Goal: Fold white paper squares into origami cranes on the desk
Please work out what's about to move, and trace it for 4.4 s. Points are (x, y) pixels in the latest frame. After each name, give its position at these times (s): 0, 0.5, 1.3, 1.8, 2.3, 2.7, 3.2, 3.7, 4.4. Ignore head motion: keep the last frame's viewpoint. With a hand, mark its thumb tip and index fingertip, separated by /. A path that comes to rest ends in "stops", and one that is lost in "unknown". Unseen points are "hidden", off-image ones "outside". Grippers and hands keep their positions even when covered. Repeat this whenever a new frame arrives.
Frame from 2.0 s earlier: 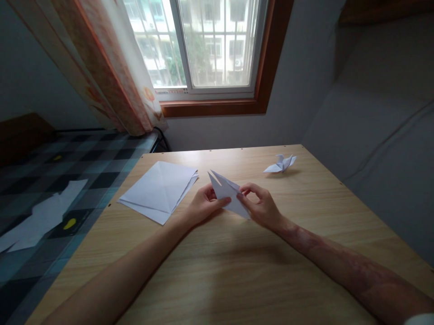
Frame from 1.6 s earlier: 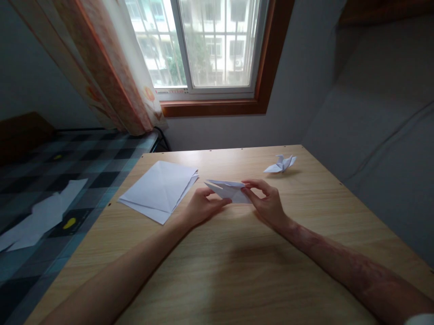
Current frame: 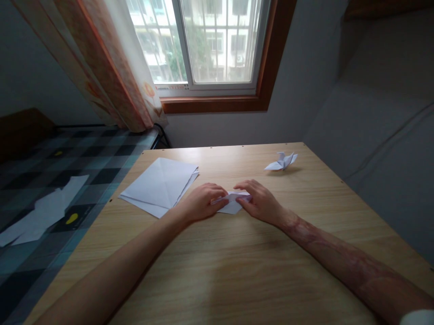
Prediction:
left hand: (228, 201)/(229, 203) (224, 195)/(226, 193) (212, 206)/(223, 206) (220, 205)/(219, 208) (220, 207)/(220, 211) (214, 205)/(214, 193) (213, 205)/(214, 201) (216, 202)/(219, 195) (226, 196)/(225, 193)
right hand: (239, 199)/(234, 192) (235, 209)/(229, 205) (235, 210)/(229, 206) (234, 209)/(231, 208) (235, 206)/(234, 209) (234, 211)/(235, 209) (235, 206)/(232, 190) (240, 201)/(237, 204) (239, 196)/(241, 197)

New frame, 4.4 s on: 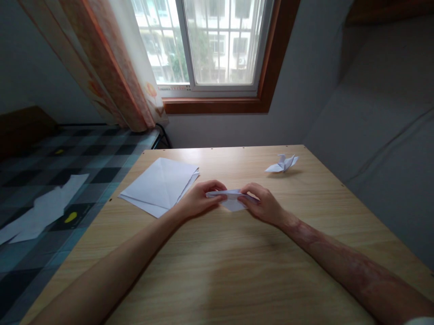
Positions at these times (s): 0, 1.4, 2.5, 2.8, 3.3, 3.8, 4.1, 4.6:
partly folded white origami paper: (232, 199) (235, 198) (236, 197) (241, 188) (244, 182) (246, 182) (244, 185) (239, 188)
left hand: (227, 197)/(226, 194) (229, 200)/(228, 197) (235, 204)/(238, 196) (232, 198)/(228, 198) (235, 200)/(235, 200) (238, 197)/(233, 199) (241, 199)/(233, 200) (232, 189)/(232, 195)
right hand: (240, 198)/(241, 198) (243, 195)/(243, 194) (235, 198)/(234, 199) (240, 188)/(238, 187) (243, 184)/(242, 182) (245, 183)/(244, 181) (243, 185)/(241, 182) (239, 189)/(235, 192)

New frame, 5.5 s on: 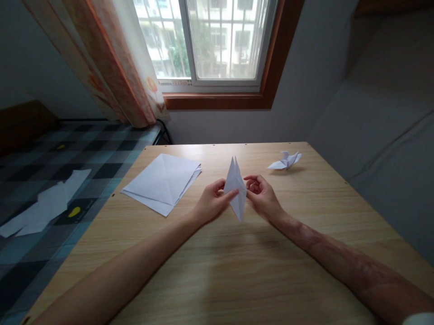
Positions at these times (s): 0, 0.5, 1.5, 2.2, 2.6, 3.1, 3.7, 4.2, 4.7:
partly folded white origami paper: (236, 189) (235, 191) (234, 196) (237, 206) (239, 197) (239, 189) (235, 184) (233, 188) (230, 191)
left hand: (241, 191)/(239, 187) (240, 193)/(239, 186) (237, 190)/(229, 178) (242, 197)/(236, 208) (244, 202)/(242, 203) (238, 191)/(235, 194) (223, 182)/(214, 194) (219, 190)/(213, 198) (212, 194)/(204, 201)
right hand: (240, 189)/(245, 181) (237, 192)/(241, 184) (240, 190)/(241, 185) (238, 192)/(238, 193) (243, 186)/(242, 187) (247, 181)/(247, 181) (251, 180)/(253, 184) (253, 183)/(254, 188) (251, 189)/(254, 192)

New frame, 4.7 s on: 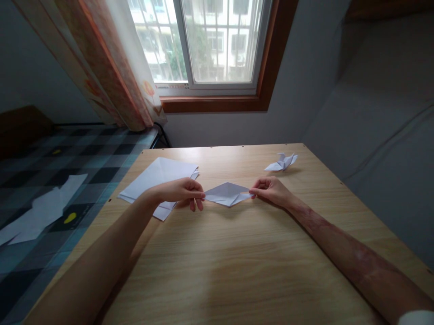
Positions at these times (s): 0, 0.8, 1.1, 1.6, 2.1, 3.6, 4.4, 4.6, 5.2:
left hand: (209, 198)/(202, 205) (206, 193)/(198, 195) (217, 202)/(218, 197) (223, 208)/(226, 200) (225, 201)/(227, 201) (227, 203)/(226, 205) (225, 201)/(225, 202) (225, 200)/(224, 200) (225, 197)/(222, 198)
right hand: (248, 191)/(252, 194) (251, 193)/(254, 196) (251, 194)/(251, 195) (242, 205)/(240, 204) (242, 210)/(239, 204) (239, 204)/(240, 206) (240, 201)/(241, 198) (241, 200)/(242, 201) (240, 202)/(240, 191)

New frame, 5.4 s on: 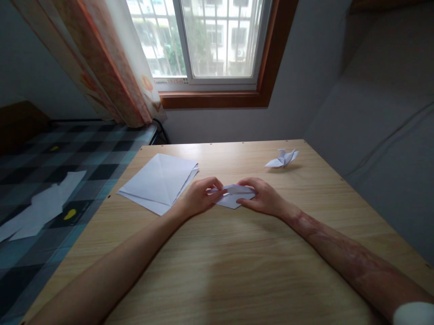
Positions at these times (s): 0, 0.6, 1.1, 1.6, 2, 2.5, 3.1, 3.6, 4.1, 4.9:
partly folded white origami paper: (232, 195) (234, 196) (234, 199) (234, 199) (234, 199) (234, 189) (235, 185) (235, 189) stops
left hand: (225, 192)/(221, 193) (230, 200)/(229, 194) (231, 204)/(233, 194) (231, 202)/(232, 196) (231, 203)/(233, 198) (227, 192)/(226, 184) (217, 181)/(215, 172) (230, 202)/(236, 197) stops
right hand: (238, 202)/(238, 187) (239, 195)/(239, 196) (239, 197)/(235, 197) (237, 201)/(234, 198) (237, 200)/(237, 200) (245, 186)/(242, 188) (243, 185)/(242, 175) (243, 191)/(239, 181) (243, 190)/(238, 190) (238, 203)/(237, 195)

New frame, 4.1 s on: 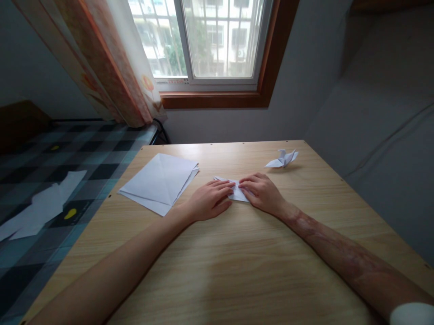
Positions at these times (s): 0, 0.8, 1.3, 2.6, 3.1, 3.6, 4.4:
left hand: (230, 204)/(237, 197) (230, 202)/(234, 197) (231, 200)/(233, 199) (227, 195)/(228, 195) (227, 195)/(229, 196) (230, 194)/(228, 196) (227, 197)/(237, 197)
right hand: (243, 190)/(238, 190) (238, 203)/(237, 195) (239, 201)/(240, 198) (240, 195)/(244, 196) stops

